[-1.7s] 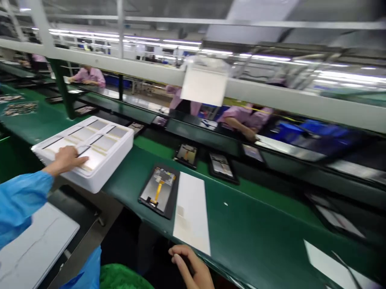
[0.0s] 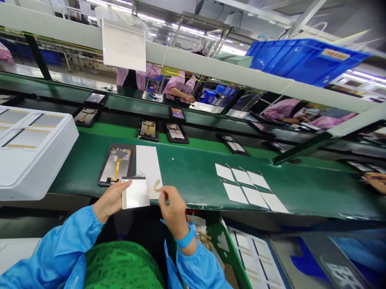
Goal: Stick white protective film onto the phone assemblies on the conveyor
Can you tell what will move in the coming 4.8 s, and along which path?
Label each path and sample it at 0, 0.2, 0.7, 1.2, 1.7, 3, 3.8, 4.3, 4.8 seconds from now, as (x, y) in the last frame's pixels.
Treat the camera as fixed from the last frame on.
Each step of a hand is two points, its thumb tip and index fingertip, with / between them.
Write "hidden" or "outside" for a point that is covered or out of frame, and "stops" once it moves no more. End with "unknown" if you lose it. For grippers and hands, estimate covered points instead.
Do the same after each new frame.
white panel with black edge: (135, 193) (137, 192) (141, 194) (154, 210) (160, 204) (107, 168) (116, 165) stops
tan adhesive backing strip: (157, 186) (137, 197) hidden hidden hidden hidden hidden hidden hidden
tan adhesive backing strip: (124, 196) (128, 198) (132, 199) hidden hidden hidden hidden hidden hidden
left hand: (134, 181)/(139, 178) (136, 180)/(138, 172) (137, 179)/(146, 178) (145, 186)/(160, 193) (150, 190)/(152, 182) (105, 163)/(103, 160) (116, 160)/(114, 157) (116, 162)/(114, 157) (113, 163)/(113, 158)
right hand: (166, 193)/(160, 191) (139, 210)/(131, 207) (137, 208)/(133, 211) (207, 236)/(206, 242) (162, 206)/(161, 194) (124, 158)/(121, 157) (132, 163)/(130, 162) (126, 168)/(122, 166) (126, 170)/(121, 168)

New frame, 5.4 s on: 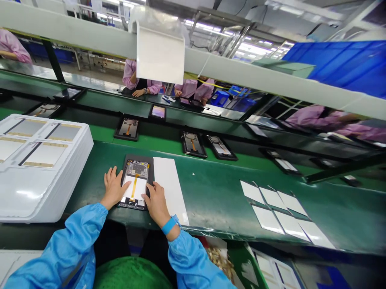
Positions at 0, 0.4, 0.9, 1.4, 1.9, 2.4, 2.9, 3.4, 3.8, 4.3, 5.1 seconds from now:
black phone assembly with orange ribbon: (136, 182) (152, 164) (171, 137) (175, 140) stops
black phone assembly with orange ribbon: (194, 144) (194, 144) (194, 144) (203, 150) (134, 195) (129, 197) stops
white panel with black edge: (134, 189) (152, 169) (173, 139) (175, 142) stops
small gray tape patch: hidden hidden hidden hidden hidden hidden hidden (160, 200) (146, 182) (128, 178) (126, 178)
left hand: (127, 181)/(122, 172) (146, 161)/(137, 152) (173, 136)/(169, 130) (192, 143)/(185, 144) (124, 192)/(119, 178) (154, 211)/(160, 207) (156, 214)/(161, 209) (156, 214)/(161, 209) (147, 214)/(154, 208) (117, 195)/(125, 189) (123, 191)/(128, 185)
right hand: (145, 196)/(146, 185) (189, 194)/(186, 182) (218, 154)/(217, 154) (213, 157)/(212, 159) (153, 216)/(150, 211) (168, 202)/(165, 198) (165, 200)/(161, 196) (165, 199)/(163, 200) (148, 180)/(152, 176) (130, 178)/(131, 174) (130, 179)/(130, 176)

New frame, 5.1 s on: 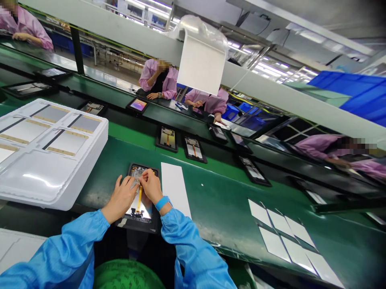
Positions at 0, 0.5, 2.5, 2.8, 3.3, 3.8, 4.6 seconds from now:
white panel with black edge: (65, 142) (65, 142) (75, 140) (142, 206) (153, 218) (159, 229) (172, 246)
tan adhesive backing strip: hidden hidden (87, 130) (158, 203) (168, 219) (214, 222) hidden
tan adhesive backing strip: hidden hidden (67, 154) (129, 218) (143, 225) (149, 237) (173, 243)
left hand: (135, 190)/(140, 185) (133, 189)/(138, 186) (73, 130)/(64, 128) (146, 198)/(138, 183) (158, 203)/(158, 201) (167, 215)/(170, 208) (170, 216)/(185, 224)
right hand: (141, 179)/(142, 176) (162, 190)/(161, 185) (179, 238)/(172, 236) (174, 238)/(172, 229) (176, 243)/(168, 239) (213, 226)/(210, 225) (188, 247)/(182, 248)

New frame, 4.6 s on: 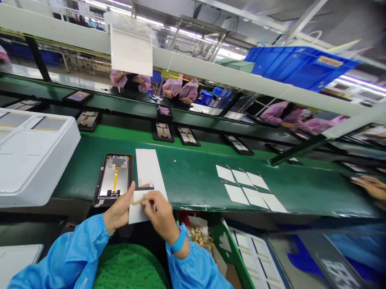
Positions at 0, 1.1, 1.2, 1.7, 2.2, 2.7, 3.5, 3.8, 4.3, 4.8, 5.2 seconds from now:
black phone assembly with orange ribbon: (115, 180) (115, 180) (115, 180) (115, 180) (115, 180) (115, 180) (115, 180) (115, 180) (115, 180) (115, 179) (126, 168)
white panel with black edge: (141, 206) (132, 213) (119, 210) (86, 192) (106, 177) (115, 175) (115, 176) (115, 176) (115, 177) (115, 180) (126, 169)
left hand: (136, 182)/(151, 187) (121, 195)/(127, 195) (111, 198)/(112, 199) (83, 184)/(78, 179) (108, 171)/(102, 167) (116, 170)/(110, 166) (116, 172)/(111, 166) (114, 171)/(111, 167) (114, 171)/(111, 167) (112, 173)/(103, 163) (120, 160)/(112, 150)
right hand: (150, 200)/(146, 202) (142, 205)/(137, 194) (129, 200)/(125, 191) (116, 171)/(112, 173) (127, 161)/(124, 161) (133, 168)/(131, 166) (127, 179)/(121, 178) (127, 180)/(121, 178) (126, 181)/(120, 179) (126, 184)/(123, 178) (141, 181)/(142, 169)

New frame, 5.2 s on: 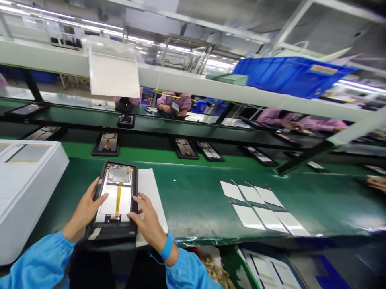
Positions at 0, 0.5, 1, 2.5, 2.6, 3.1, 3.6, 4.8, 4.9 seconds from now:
black phone assembly with orange ribbon: (116, 199) (139, 168) (155, 148) stops
black phone assembly with orange ribbon: (186, 148) (186, 148) (184, 155) (103, 212) stops
white panel with black edge: (115, 201) (140, 168) (156, 148) stops
small gray tape patch: hidden hidden hidden hidden hidden (139, 215) (115, 191) (111, 192) (111, 192)
right hand: (134, 214)/(135, 198) (189, 162)/(189, 158) (179, 156)/(180, 156) (141, 215)/(136, 209) (141, 215)/(136, 210) (139, 213)/(138, 214) (113, 192)/(117, 187) (113, 190)/(113, 187) (115, 192)/(115, 189)

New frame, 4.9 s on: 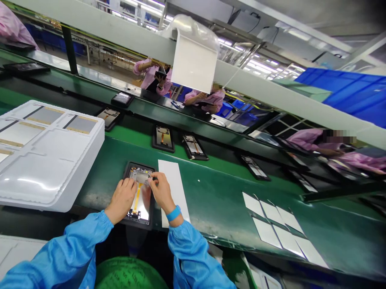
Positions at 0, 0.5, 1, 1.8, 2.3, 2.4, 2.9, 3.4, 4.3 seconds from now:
white panel with black edge: (267, 233) (267, 233) (270, 235) (97, 219) (133, 198) (135, 197) stops
left hand: (133, 190)/(137, 185) (131, 192)/(136, 183) (134, 193)/(137, 185) (96, 211)/(86, 192) (131, 191)/(128, 178) (134, 190)/(130, 179) (136, 190)/(132, 181) (136, 190)/(132, 181) (134, 192)/(131, 186)
right hand: (151, 180)/(151, 177) (213, 226)/(211, 221) (272, 240)/(270, 233) (137, 207)/(136, 193) (151, 183)/(150, 177) (156, 184)/(155, 178) (159, 191)/(156, 187) (156, 196)/(151, 193) (147, 205)/(142, 200)

